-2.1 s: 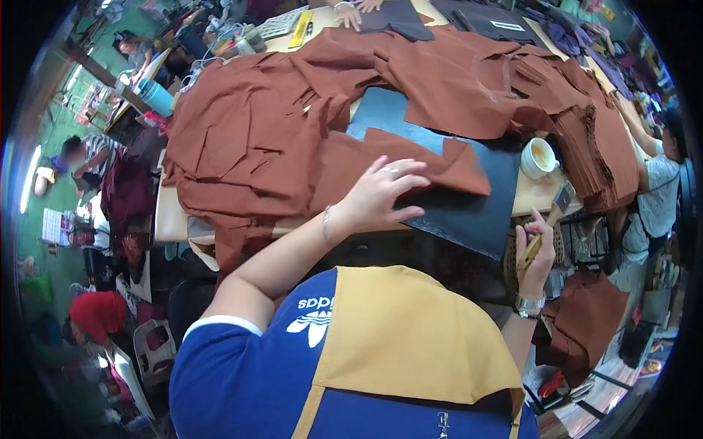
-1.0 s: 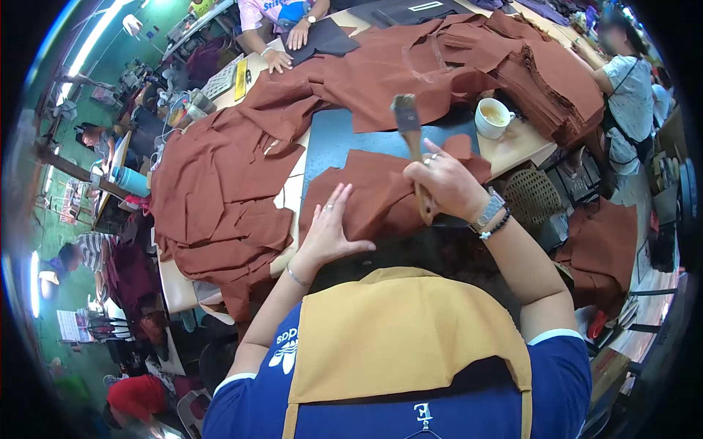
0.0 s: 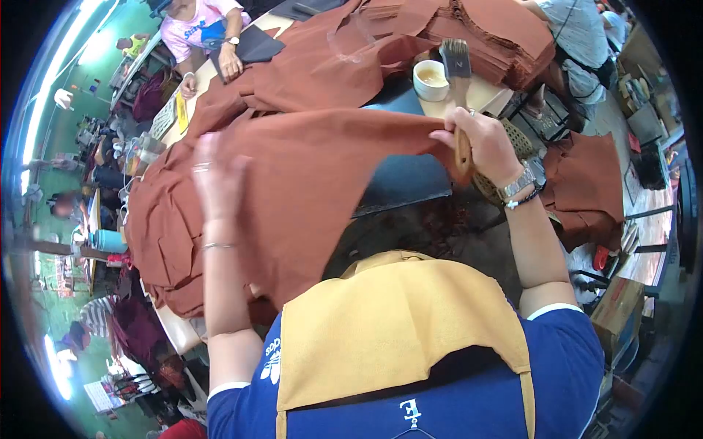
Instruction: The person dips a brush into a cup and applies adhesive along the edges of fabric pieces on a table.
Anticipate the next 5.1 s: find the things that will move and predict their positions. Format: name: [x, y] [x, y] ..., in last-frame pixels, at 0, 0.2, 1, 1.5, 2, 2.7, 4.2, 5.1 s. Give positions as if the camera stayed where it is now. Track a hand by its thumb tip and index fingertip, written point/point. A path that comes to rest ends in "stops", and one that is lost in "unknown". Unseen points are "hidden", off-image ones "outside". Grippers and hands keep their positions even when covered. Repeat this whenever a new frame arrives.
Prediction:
wooden-handled brush: [460, 108] [496, 102] [453, 61] [494, 156] [465, 210] [470, 200] [464, 209] [405, 219]
rust-brown fabric piece: [308, 181] [346, 160] [351, 170] hidden hidden [366, 171] [370, 162] [363, 164]
left hand: [244, 156]/[218, 134] [343, 196]/[322, 157] [353, 196]/[334, 159] unknown
right hand: [441, 134]/[449, 123] [489, 106]/[489, 89] [446, 67]/[447, 58] [486, 153]/[484, 145] [462, 216]/[464, 207] [468, 207]/[469, 198] [459, 215]/[459, 205] [401, 224]/[399, 213]

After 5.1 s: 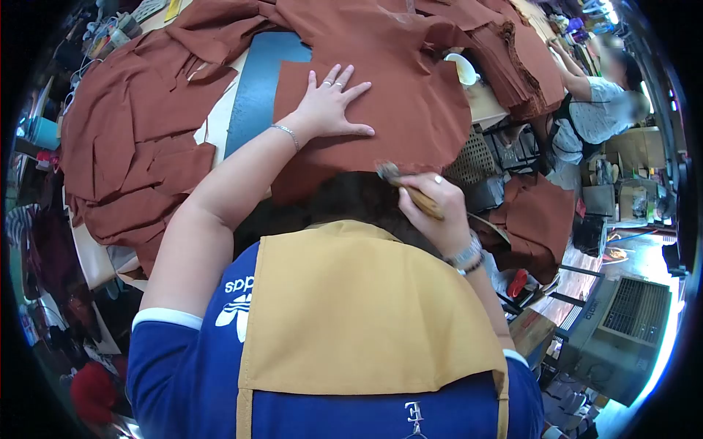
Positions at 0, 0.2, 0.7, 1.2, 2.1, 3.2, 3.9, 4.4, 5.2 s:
wooden-handled brush: [410, 190] [410, 185] [385, 183] [388, 185] [458, 179] [518, 213] [483, 167] outside outside
rust-brown fabric piece: [368, 119] [370, 115] hidden hidden [379, 110] [377, 19] [360, 18] [360, 18] [342, 10]
right hand: [404, 193]/[406, 182] [404, 188]/[405, 176] [381, 189]/[379, 176] [383, 191]/[379, 177] [449, 179]/[450, 167] [514, 212]/[517, 204] [475, 164]/[476, 154] [443, 1]/outside outside

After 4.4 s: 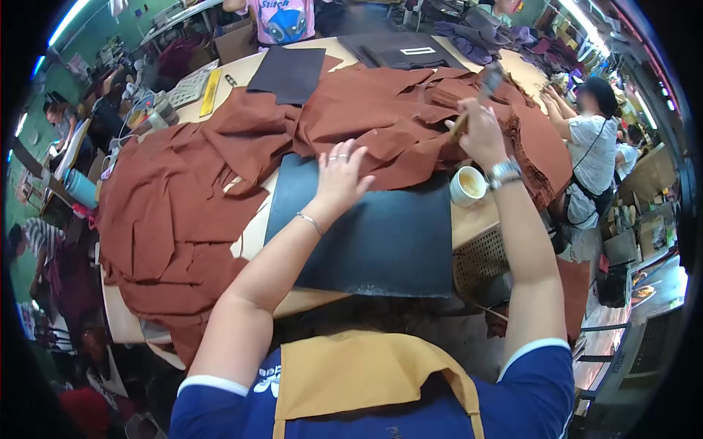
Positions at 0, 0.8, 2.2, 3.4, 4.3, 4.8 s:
wooden-handled brush: [475, 104] [423, 93] [365, 99] [390, 123] [413, 247] [454, 255]
rust-brown fabric piece: [379, 137] [364, 136] [350, 145] [345, 129] [366, 130] [366, 130]
left hand: [369, 177]/[361, 147] [336, 184]/[338, 181] [335, 186]/[339, 182] [394, 242]/[403, 221] [443, 239]/[434, 237] [303, 113]/[290, 106]
right hand: [450, 122]/[463, 106] [422, 107]/[419, 95] [357, 119]/[361, 106] [372, 143]/[375, 117] [413, 243]/[406, 234] [444, 266]/[445, 261]

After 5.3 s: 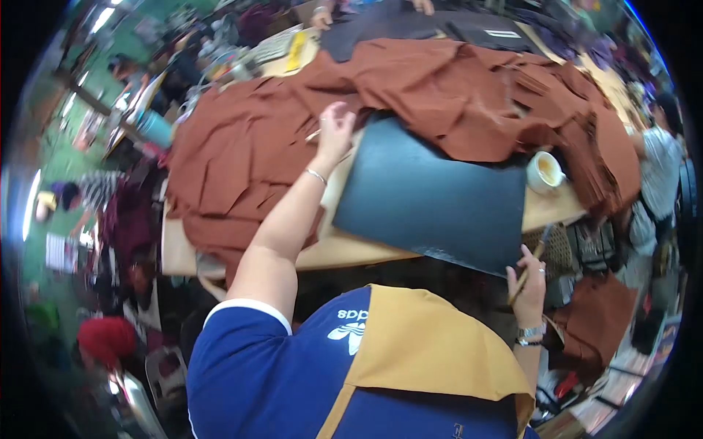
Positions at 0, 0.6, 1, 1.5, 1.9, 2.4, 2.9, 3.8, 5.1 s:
wooden-handled brush: [527, 269] [540, 274] [527, 269] [536, 263] [556, 265] [541, 217] [461, 205] [552, 238] hidden
rust-brown fabric piece: [242, 143] [244, 151] [406, 188] [458, 206] [487, 196] [381, 164] [325, 134] [309, 178] [620, 332]
left hand: [351, 116]/[341, 104] [245, 163]/[240, 162] [427, 172]/[438, 173] [465, 180]/[452, 147] [479, 156]/[482, 145] [300, 90]/[335, 64] [171, 100]/[217, 41] [160, 124]/[179, 89] [579, 319]/[581, 301]
right hand: [511, 271]/[523, 248] [524, 274]/[538, 253] [496, 270]/[523, 246] [510, 267]/[530, 259] [531, 264]/[551, 258] [496, 242]/[531, 219] [423, 235]/[453, 207] [505, 248]/[543, 233] unknown

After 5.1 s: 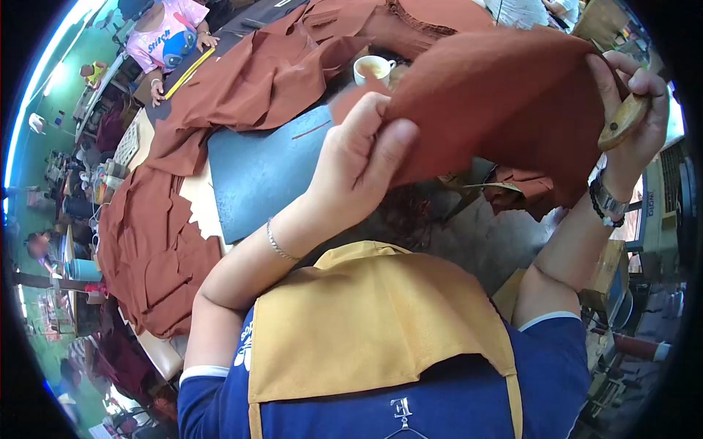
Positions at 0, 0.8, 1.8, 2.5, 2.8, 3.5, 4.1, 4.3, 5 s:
wooden-handled brush: [628, 110] [322, 79] [393, 42] [388, 49] [410, 106] [423, 177] [434, 170] [405, 175] [386, 182]
rust-brown fabric piece: [494, 110] [312, 182] [304, 175] [303, 173] [303, 171] [315, 170] [324, 162] [326, 160] [323, 156]
left hand: [415, 142]/[405, 126] [282, 226]/[279, 207] [307, 185]/[288, 152] unknown
right hand: [604, 75]/[631, 75] [310, 105]/[320, 93] [380, 47]/[379, 40] [379, 56]/[383, 54] [398, 109]/[402, 105] [415, 177]/[417, 172] [427, 173]/[427, 167] [401, 180]/[402, 175] [383, 184]/[385, 178]

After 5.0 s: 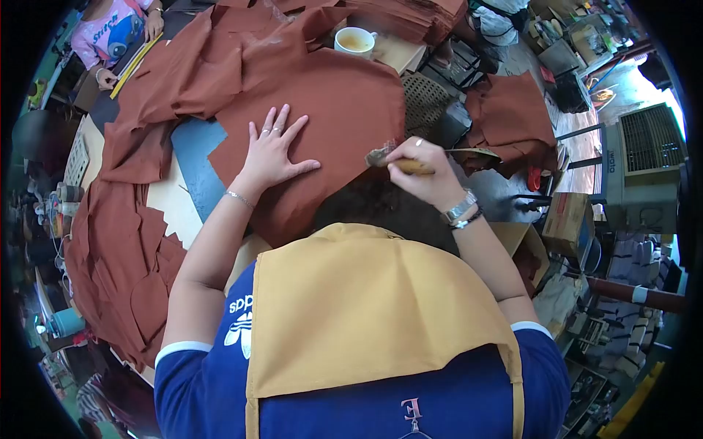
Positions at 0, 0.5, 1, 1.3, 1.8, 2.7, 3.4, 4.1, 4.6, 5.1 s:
wooden-handled brush: [400, 164] [424, 162] [370, 176] [369, 175] [369, 185] [444, 154] [495, 135] [442, 113] [465, 97] [355, 131]
rust-brown fabric piece: [313, 137] [312, 134] [313, 140] [316, 137] [321, 134] [332, 123] [142, 78] [173, 101] stops
rust-brown fabric piece: hidden hidden hidden hidden hidden [111, 272] [111, 272] [127, 287] [148, 244] [257, 191]
right hand: [398, 166]/[398, 159] [417, 165]/[416, 160] [369, 181]/[371, 173] [362, 180]/[362, 171] [367, 189]/[367, 181] [436, 154]/[436, 149] [493, 135]/[491, 126] [439, 114]/[435, 105] [451, 95]/[444, 89] [333, 167]/[344, 134]

